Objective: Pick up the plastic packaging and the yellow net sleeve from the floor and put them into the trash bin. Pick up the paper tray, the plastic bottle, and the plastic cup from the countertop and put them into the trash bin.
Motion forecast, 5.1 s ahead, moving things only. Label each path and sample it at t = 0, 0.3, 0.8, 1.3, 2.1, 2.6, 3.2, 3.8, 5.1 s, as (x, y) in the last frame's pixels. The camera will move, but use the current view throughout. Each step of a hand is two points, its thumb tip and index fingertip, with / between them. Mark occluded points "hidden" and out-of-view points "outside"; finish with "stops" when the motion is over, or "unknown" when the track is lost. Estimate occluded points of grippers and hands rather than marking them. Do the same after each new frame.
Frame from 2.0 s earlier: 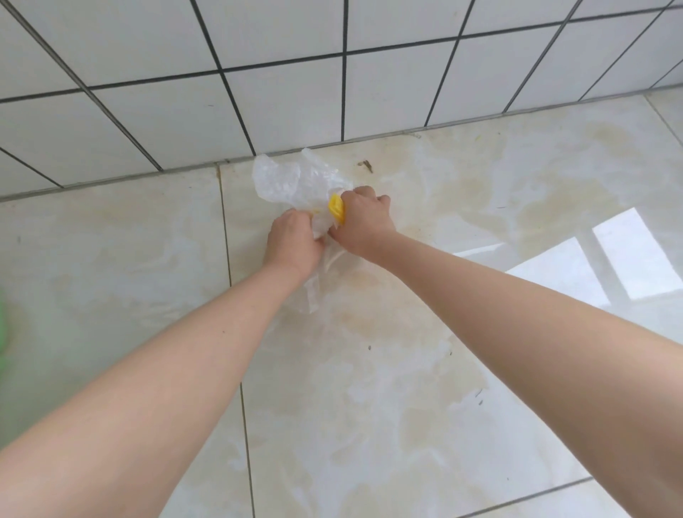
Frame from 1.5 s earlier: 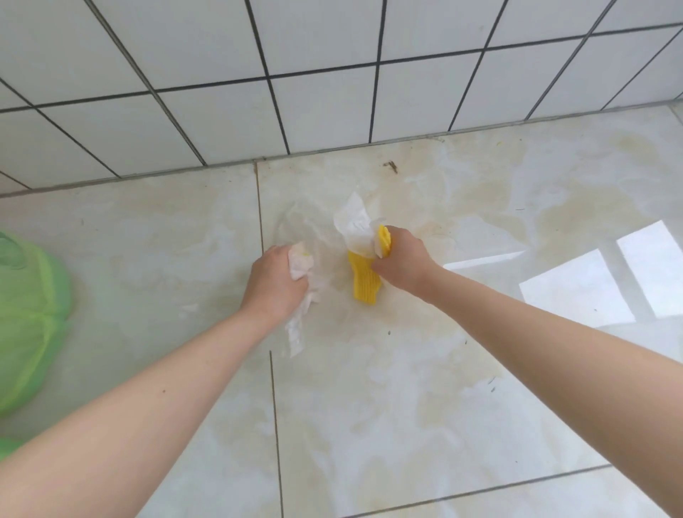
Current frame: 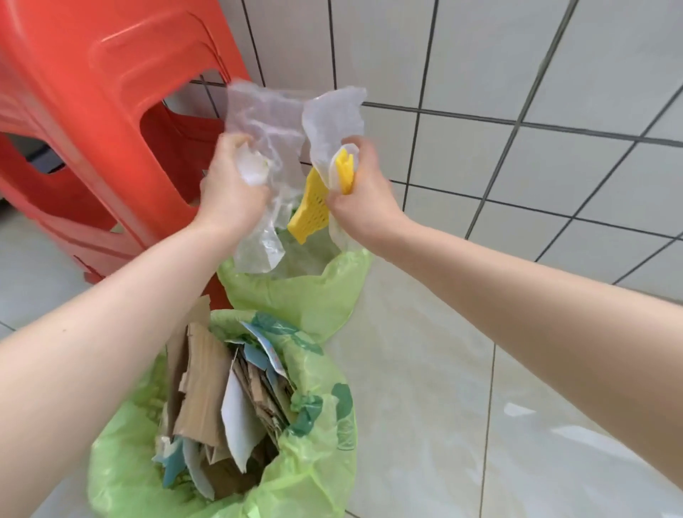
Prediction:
clear plastic packaging with yellow net sleeve: (293, 176) (293, 241) (278, 250) (277, 253) (302, 232) (304, 248) (292, 234) stops
left hand: (266, 187)/(256, 146) (297, 266)/(285, 263) (285, 221)/(274, 193) (255, 215)/(271, 191) (297, 267)/(306, 245) (300, 287)/(302, 273) (196, 199)/(230, 194) unknown
right hand: (336, 189)/(342, 141) (316, 252)/(313, 229) (305, 266)/(304, 238) (289, 235)/(301, 206) (305, 259)/(316, 239) (314, 268)/(322, 264) (288, 173)/(295, 174) unknown

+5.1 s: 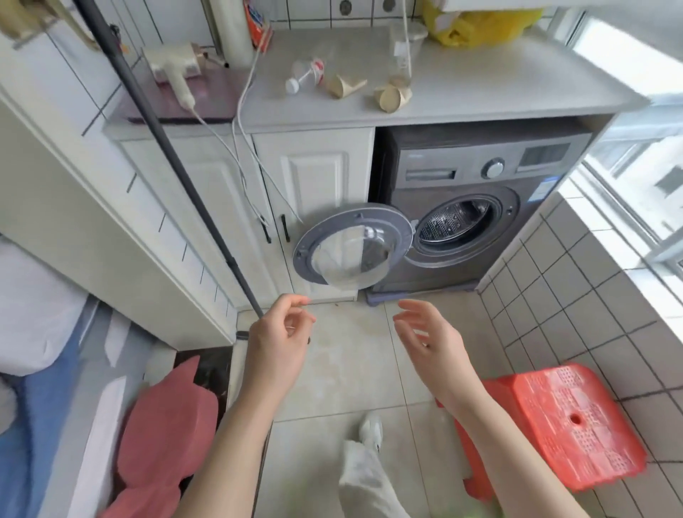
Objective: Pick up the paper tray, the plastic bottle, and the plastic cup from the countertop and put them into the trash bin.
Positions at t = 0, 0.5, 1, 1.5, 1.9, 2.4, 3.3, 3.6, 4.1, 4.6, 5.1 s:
crushed brown paper cup: (344, 85) (344, 85) (344, 85) (350, 83) (358, 75) (439, 128) outside outside outside outside outside
crushed brown paper cup: (393, 98) (393, 98) (393, 98) (389, 95) (394, 95) (473, 185) outside outside outside outside outside
left hand: (304, 316)/(311, 305) (339, 173)/(341, 165) (341, 89)/(343, 79) (346, 104)/(349, 84) (355, 87)/(356, 75) (432, 140)/(435, 136) outside outside outside outside outside
right hand: (401, 323)/(398, 305) (403, 155)/(400, 145) (390, 86)/(399, 75) (381, 106)/(390, 90) (387, 97)/(399, 83) (460, 187)/(482, 176) outside outside outside outside outside

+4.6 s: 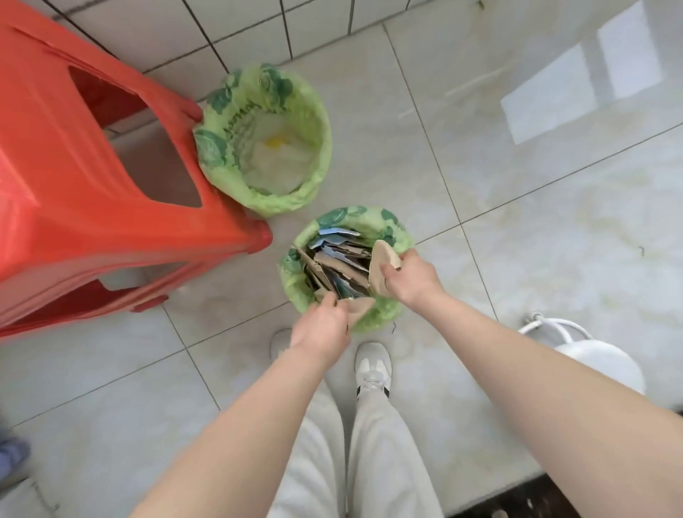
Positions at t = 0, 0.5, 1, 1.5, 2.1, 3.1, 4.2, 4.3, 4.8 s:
crushed brown paper cup: (383, 267) (375, 254) (361, 254) stops
left hand: (340, 322)/(342, 306) (359, 319)/(350, 293) (326, 321)/(325, 309) (205, 499)/(208, 514) unknown
right hand: (385, 259)/(402, 263) (368, 244)/(388, 243) (400, 275)/(405, 278) (300, 473)/(290, 406) unknown

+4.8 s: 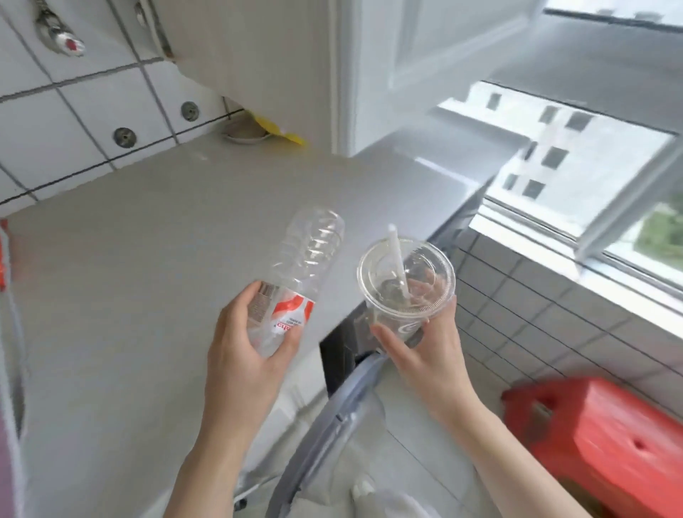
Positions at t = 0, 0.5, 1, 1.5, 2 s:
clear plastic bottle with red and white label: (292, 288) (652, 447) outside outside outside
clear plastic cup with lid and straw: (406, 290) outside outside outside outside
left hand: (297, 329)/(261, 281) (622, 490)/(601, 410) outside outside outside
right hand: (372, 327)/(404, 278) outside outside outside outside

